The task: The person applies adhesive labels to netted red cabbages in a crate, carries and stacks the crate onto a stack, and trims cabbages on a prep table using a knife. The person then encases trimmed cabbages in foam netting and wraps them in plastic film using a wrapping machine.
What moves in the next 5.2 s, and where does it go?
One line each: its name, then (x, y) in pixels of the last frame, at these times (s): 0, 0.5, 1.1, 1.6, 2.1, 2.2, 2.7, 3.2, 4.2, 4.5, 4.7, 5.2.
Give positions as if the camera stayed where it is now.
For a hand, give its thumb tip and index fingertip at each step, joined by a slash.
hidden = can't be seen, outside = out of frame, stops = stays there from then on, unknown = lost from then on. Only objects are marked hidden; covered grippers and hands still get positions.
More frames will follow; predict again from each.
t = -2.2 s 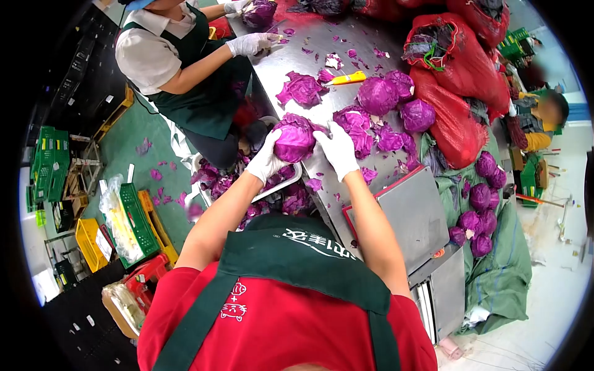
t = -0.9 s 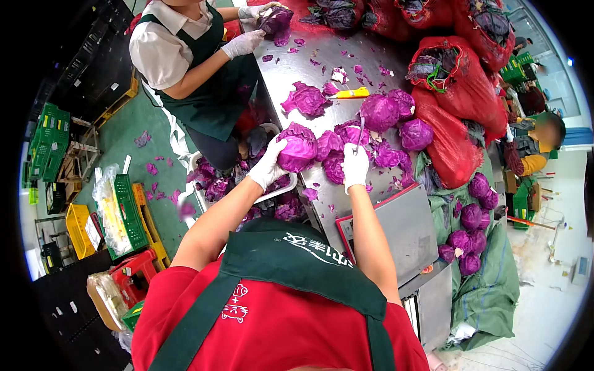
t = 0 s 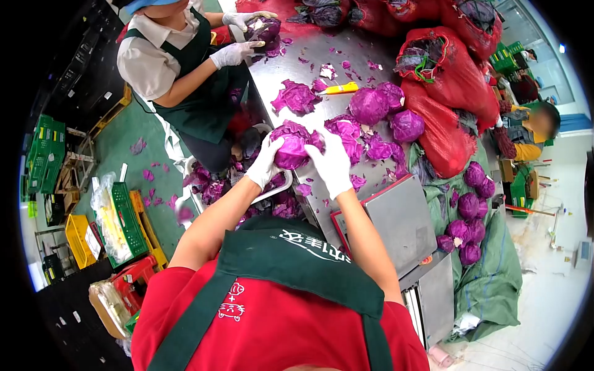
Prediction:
red cabbage: (291, 147) (297, 152) (295, 150) (296, 150) (312, 156) (313, 153) (321, 151) (322, 151) (308, 150) (309, 150) (315, 153) (297, 160)
trimming knife: (318, 141) (328, 139) (336, 138) (341, 138) (340, 154) (339, 149) (333, 149) (332, 147) (319, 151) (315, 148) (339, 139) (343, 138)
left hand: (283, 138)/(288, 129) (297, 153)/(282, 133) (290, 150)/(282, 133) (291, 152)/(284, 133) (304, 150)/(289, 128) (312, 153)/(301, 126) (322, 166)/(317, 133) (325, 169)/(318, 136) (309, 169)/(301, 128) (313, 170)/(302, 131) (316, 174)/(305, 132) (289, 182)/(286, 139)
right hand: (309, 145)/(320, 129) (334, 132)/(341, 135) (330, 143)/(332, 148) (332, 141)/(337, 147) (331, 159)/(338, 151) (333, 156)/(338, 148) (336, 157)/(340, 146) (334, 156)/(343, 145) (317, 160)/(331, 144) (317, 158)/(332, 142) (336, 148)/(344, 143) (339, 142)/(355, 135)

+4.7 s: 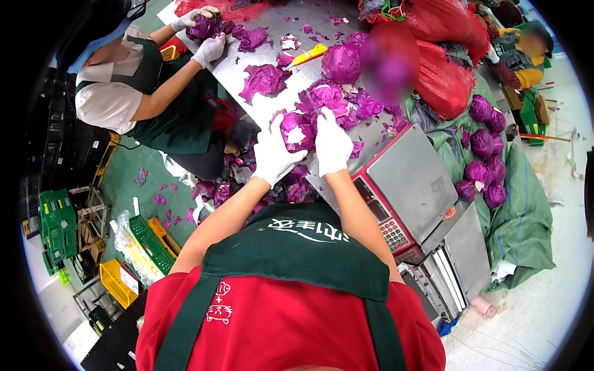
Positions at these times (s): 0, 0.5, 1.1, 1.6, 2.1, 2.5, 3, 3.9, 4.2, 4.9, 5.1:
red cabbage: (296, 132) (281, 144) (294, 141) (279, 142) (280, 146) (290, 140) (280, 142) (279, 151) (280, 151) (285, 138) (286, 138)
trimming knife: (317, 109) (323, 106) (337, 118) (334, 117) (357, 106) (339, 111) (313, 119) hidden hidden (321, 125) (342, 104)
left hand: (304, 153)/(278, 114) (281, 169)/(263, 127) (294, 158)/(283, 122) (279, 133)/(254, 119) (272, 141)/(267, 124) (296, 154)/(279, 118) (290, 155)/(264, 125) (278, 135)/(263, 138) (285, 159)/(273, 129) (289, 159)/(271, 119) (291, 162)/(274, 119)
right hand: (317, 119)/(325, 111) (319, 112)/(335, 100) (334, 122)/(335, 124) (333, 121)/(335, 124) (355, 110)/(358, 112) (303, 142)/(306, 122) (305, 136)/(309, 118) (301, 129)/(307, 120) (321, 119)/(327, 116) (317, 127)/(314, 124) (336, 111)/(335, 111)

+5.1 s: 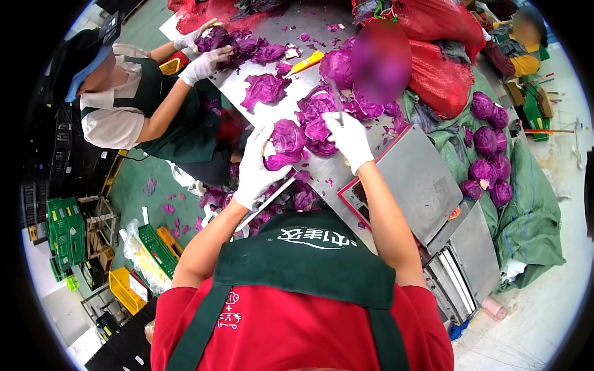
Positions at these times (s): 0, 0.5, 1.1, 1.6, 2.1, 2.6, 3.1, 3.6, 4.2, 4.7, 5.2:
red cabbage: (284, 144) (283, 140) (279, 128) (284, 128) (290, 127) (287, 130) (295, 133) (294, 129) (298, 135) (300, 131) (290, 128)
trimming knife: (339, 109) (314, 121) (345, 98) (312, 124) (318, 121) (329, 129) (312, 124) (294, 109) (308, 112) (294, 112) (334, 105)
left hand: (290, 166)/(272, 126) (285, 162)/(280, 127) (288, 148)/(262, 111) (291, 146)/(265, 112) (297, 145)/(275, 109) (295, 140)/(275, 111) (301, 150)/(284, 116) (302, 144)/(286, 113) (302, 147)/(291, 114) (299, 139)/(289, 110) (294, 136)/(278, 108)
right hand: (333, 115)/(332, 116) (300, 140)/(306, 138) (327, 123)/(340, 106) (297, 142)/(299, 138) (299, 131)/(308, 119) (322, 129)/(319, 132) (304, 135)/(315, 128) (300, 121)/(309, 118) (300, 124)/(313, 125) (306, 121)/(308, 115) (330, 111)/(332, 109)

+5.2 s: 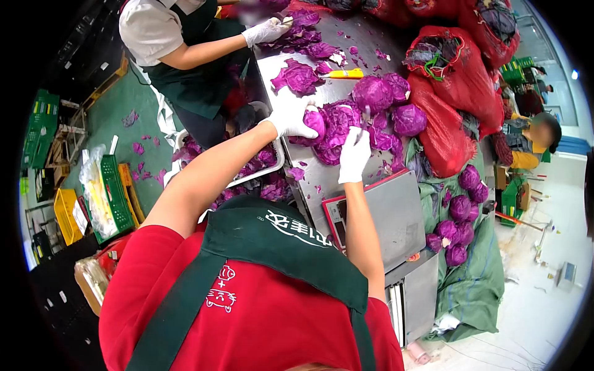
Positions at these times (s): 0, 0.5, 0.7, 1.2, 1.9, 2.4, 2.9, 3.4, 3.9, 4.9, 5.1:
red cabbage: (308, 125) (288, 116) (288, 109) (328, 142) (414, 247) (412, 246) (417, 286) (406, 221) stops
trimming knife: (363, 126) (362, 138) (351, 144) (362, 176) (392, 335) outside (388, 353) (392, 338) stops
white foam net sleeve: hidden hidden hidden hidden hidden hidden hidden hidden (453, 335) outside outside
left hand: (311, 135)/(308, 102) (271, 97)/(295, 107) (269, 92)/(301, 100) (312, 119)/(335, 136) (403, 255)/(429, 235) (403, 259)/(428, 230) (426, 284)/(442, 281) (409, 197)/(392, 174) (403, 226)/(390, 200) (412, 361)/(413, 358) (415, 343)/(414, 342)
right hand: (353, 129)/(355, 128) (350, 140)/(346, 135) (342, 137)/(334, 132) (344, 172)/(354, 161) (382, 330)/(384, 323) (379, 368)/(381, 363) (387, 369)/(387, 365) (389, 342)/(388, 342) (451, 319)/(453, 318) (411, 362)/(415, 351) (411, 342)/(406, 341)

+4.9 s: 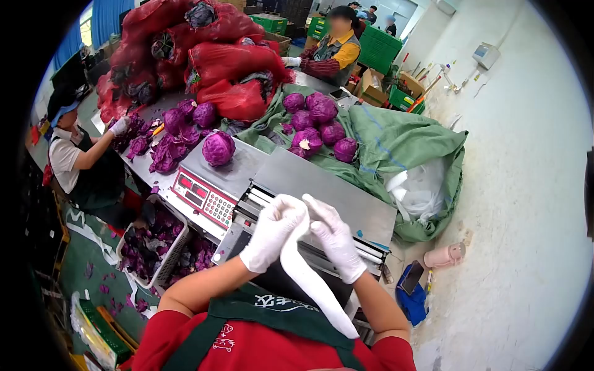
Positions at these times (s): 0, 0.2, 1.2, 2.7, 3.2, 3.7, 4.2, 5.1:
red cabbage: (219, 148) (219, 148) (219, 156) (335, 190) (336, 192) stops
white foam net sleeve: (304, 269) (288, 246) (217, 144) (335, 190) (336, 196) stops
clear plastic film: (306, 240) (306, 240) (306, 240) (306, 240) (306, 240) (306, 240) (306, 240) (336, 206)
left hand: (301, 211)/(302, 209) (266, 186)/(263, 185) (206, 153)/(208, 151) (320, 161)/(325, 171) (334, 178)/(332, 178) (306, 174)/(307, 158) (321, 198)/(319, 185) (292, 159)/(294, 158)
right hand: (314, 218)/(306, 205) (284, 201)/(283, 207) (237, 147)/(236, 150) (357, 176)/(344, 172) (359, 184)/(345, 183) (365, 208)/(367, 201) (365, 211)/(366, 203) (409, 213)/(408, 213)

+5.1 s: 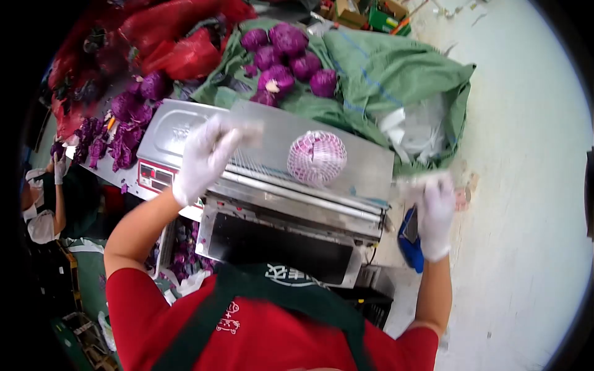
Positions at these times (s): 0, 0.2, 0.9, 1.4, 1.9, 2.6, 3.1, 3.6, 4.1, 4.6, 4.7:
red cabbage: (316, 158) (318, 156) (295, 257) (298, 256) (293, 287) (260, 340) (359, 330) (362, 304) hidden hidden hidden
white foam net sleeve: (316, 158) (317, 157) (295, 257) (298, 255) (293, 287) (259, 339) (358, 330) (362, 304) hidden hidden hidden
clear plastic film: (320, 167) (320, 151) (299, 259) (297, 261) (293, 293) (265, 337) (360, 331) (362, 304) hidden hidden hidden
left hand: (242, 135)/(246, 131) (297, 175)/(318, 123) (293, 236)/(305, 259) (245, 248)/(249, 259) (276, 280)/(277, 283) (302, 335)/(308, 323) (347, 314)/(349, 310) (317, 300)/(318, 292) (126, 127)/(117, 123) (115, 96)/(116, 98) (107, 103)/(109, 108)
right hand: (417, 181)/(415, 180) (360, 152)/(356, 126) (314, 275)/(301, 257) (337, 274)/(329, 275) (305, 282)/(297, 281) (273, 315)/(271, 304) (372, 337)/(367, 324) (372, 306)/(368, 307) (370, 271)/(363, 260) (393, 201)/(383, 194) (393, 202)/(383, 195)

